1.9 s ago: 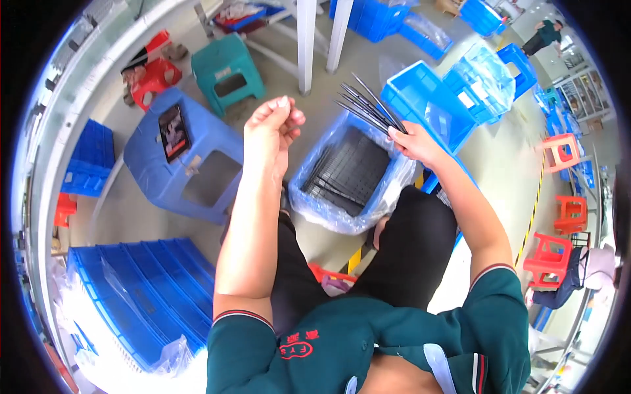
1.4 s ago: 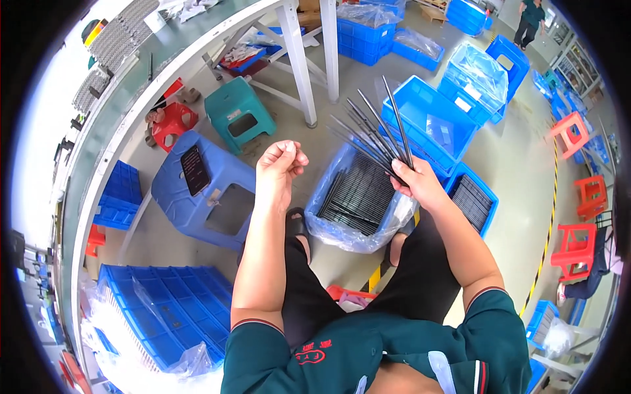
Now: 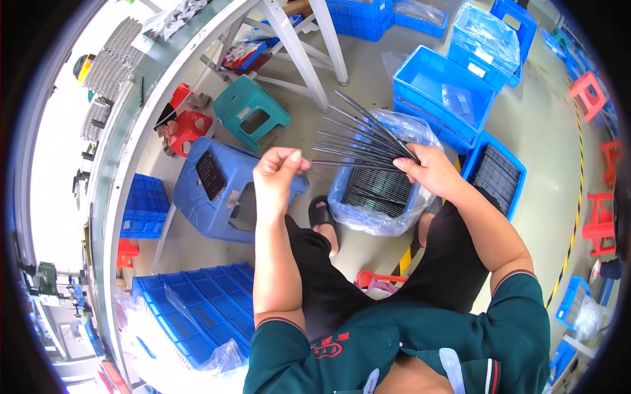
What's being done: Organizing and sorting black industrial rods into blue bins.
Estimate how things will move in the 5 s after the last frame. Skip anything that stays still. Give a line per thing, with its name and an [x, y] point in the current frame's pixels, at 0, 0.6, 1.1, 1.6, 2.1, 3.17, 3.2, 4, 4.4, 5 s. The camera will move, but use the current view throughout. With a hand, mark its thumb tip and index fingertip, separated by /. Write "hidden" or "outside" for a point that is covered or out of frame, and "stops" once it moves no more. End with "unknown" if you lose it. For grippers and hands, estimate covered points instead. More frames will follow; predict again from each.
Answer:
bundle of black rods: [373, 147] [366, 157] [366, 158] [366, 158] [364, 161] [363, 167] [364, 167] [360, 181] [360, 181] [357, 190]
left hand: [303, 154]/[304, 155] [317, 164]/[316, 163] [309, 157]/[311, 162] [306, 158]/[312, 162] [311, 164]/[316, 163] [309, 162]/[308, 160] [309, 162]/[308, 160] [306, 161]/[306, 161] [317, 168]/[316, 165] [314, 167]/[313, 164]
right hand: [395, 163]/[403, 166] [391, 169]/[401, 174] [390, 168]/[403, 170] [393, 168]/[406, 166] [392, 167]/[408, 165] [389, 171]/[403, 170] [389, 171]/[403, 170] [384, 182]/[396, 186] [383, 184]/[395, 186] [382, 190]/[392, 192]

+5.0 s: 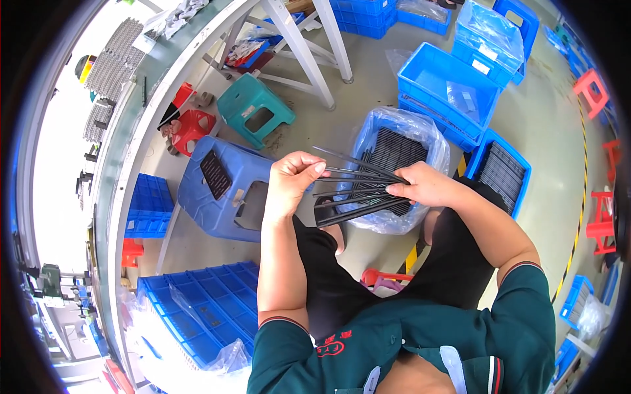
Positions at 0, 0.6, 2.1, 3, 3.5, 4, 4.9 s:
bundle of black rods: [365, 188] [367, 194] [375, 184] [394, 154] [480, 165] [507, 160] [506, 157]
left hand: [322, 165]/[320, 163] [316, 159]/[316, 157] [332, 158]/[335, 152] [348, 115]/[358, 123] [379, 122]/[383, 131] [342, 137]/[345, 146] [344, 139]/[348, 147]
right hand: [390, 189]/[399, 190] [393, 198]/[402, 192] [400, 190]/[408, 185] [421, 172]/[425, 153] [461, 167]/[466, 164] [502, 162]/[502, 160] [506, 164]/[511, 163]

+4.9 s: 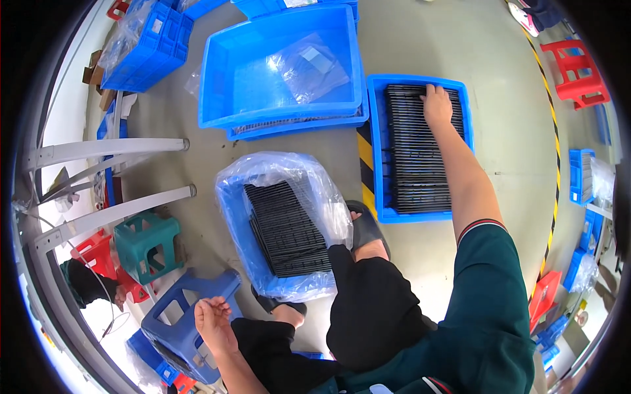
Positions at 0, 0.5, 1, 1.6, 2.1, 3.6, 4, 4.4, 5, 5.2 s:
bundle of black rods: hidden hidden hidden [300, 231] [296, 231] [237, 255] [181, 328] [192, 322] [191, 343] [195, 342]
left hand: [202, 302]/[212, 304] [197, 314]/[207, 313] [179, 357]/[190, 353] [181, 379]/[191, 376] [181, 376]/[191, 374] [167, 355]/[176, 355] [173, 358]/[179, 356] [175, 362]/[178, 359] [187, 377]/[186, 367] [186, 368]/[188, 360]
right hand: [422, 96]/[429, 90] [387, 75]/[383, 65] [287, 230]/[288, 225] [315, 223]/[315, 216] [315, 226]/[316, 220] [256, 266]/[280, 250] [223, 345]/[239, 338] [231, 339]/[244, 323] [231, 352]/[237, 333] [238, 350]/[244, 328]

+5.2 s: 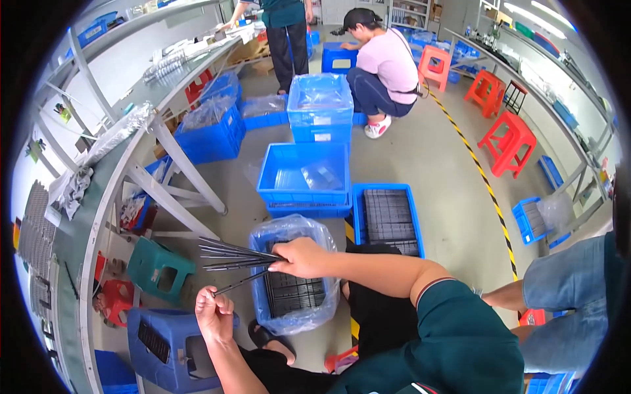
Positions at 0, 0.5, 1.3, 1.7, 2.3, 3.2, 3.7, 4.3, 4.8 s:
bundle of black rods: [243, 258] [243, 252] [249, 268] [245, 271] [247, 271] [247, 271] [246, 272] [246, 270] [248, 277]
right hand: [272, 270]/[280, 259] [268, 265]/[280, 257] [277, 273]/[286, 270] [275, 277]/[282, 273] [278, 277]/[285, 273] [273, 273]/[288, 271] [273, 273]/[287, 267] [271, 272]/[286, 268] [271, 277]/[285, 273]

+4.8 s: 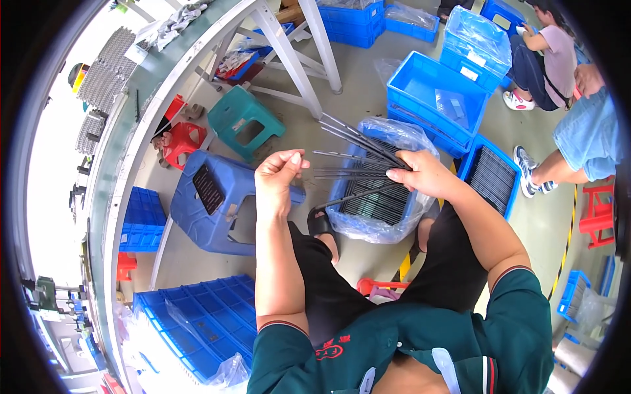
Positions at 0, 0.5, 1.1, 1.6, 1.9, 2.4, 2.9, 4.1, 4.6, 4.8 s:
bundle of black rods: [362, 160] [359, 171] [360, 177] [356, 188] [355, 189] [353, 190] [354, 186] [357, 200] [450, 150] [496, 177]
left hand: [301, 156]/[304, 153] [308, 161]/[310, 158] [299, 162]/[301, 160] [304, 164]/[305, 161] [312, 169]/[312, 165] [302, 165]/[303, 163] [302, 163]/[305, 165] [320, 169]/[320, 168] [309, 143]/[311, 144] [324, 146]/[325, 148]
right hand: [389, 173]/[401, 177] [388, 180]/[400, 183] [385, 180]/[389, 189] [386, 194]/[379, 199] [383, 193]/[377, 204] [381, 193]/[390, 205] [382, 190]/[394, 193] [388, 209]/[393, 202] [475, 166]/[484, 160] [500, 197]/[506, 196]

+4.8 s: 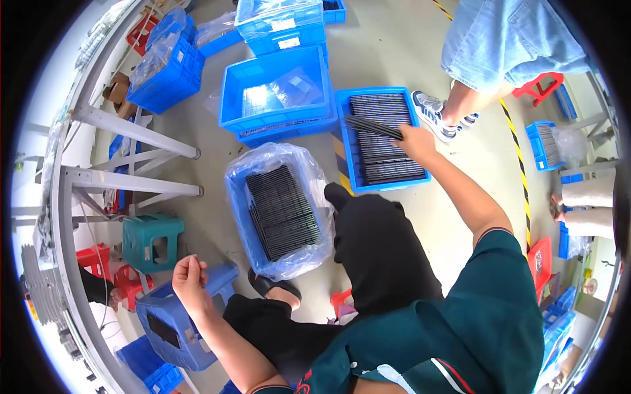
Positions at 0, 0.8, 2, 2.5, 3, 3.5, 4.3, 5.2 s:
bundle of black rods: [377, 128] [374, 104] [375, 103] [376, 100] [372, 100] [372, 100] hidden hidden
left hand: [191, 258]/[194, 257] [201, 264]/[204, 266] [206, 253]/[209, 255] [206, 253]/[208, 255] [205, 263]/[207, 265] [204, 275]/[205, 272] [200, 305]/[200, 302] [202, 302]/[202, 298]
right hand: [395, 143]/[401, 137] [397, 105]/[396, 104] [375, 115]/[383, 101] [371, 110]/[370, 98] [354, 111]/[355, 105] [297, 147]/[282, 143] [307, 208]/[303, 199] [299, 204]/[301, 202]

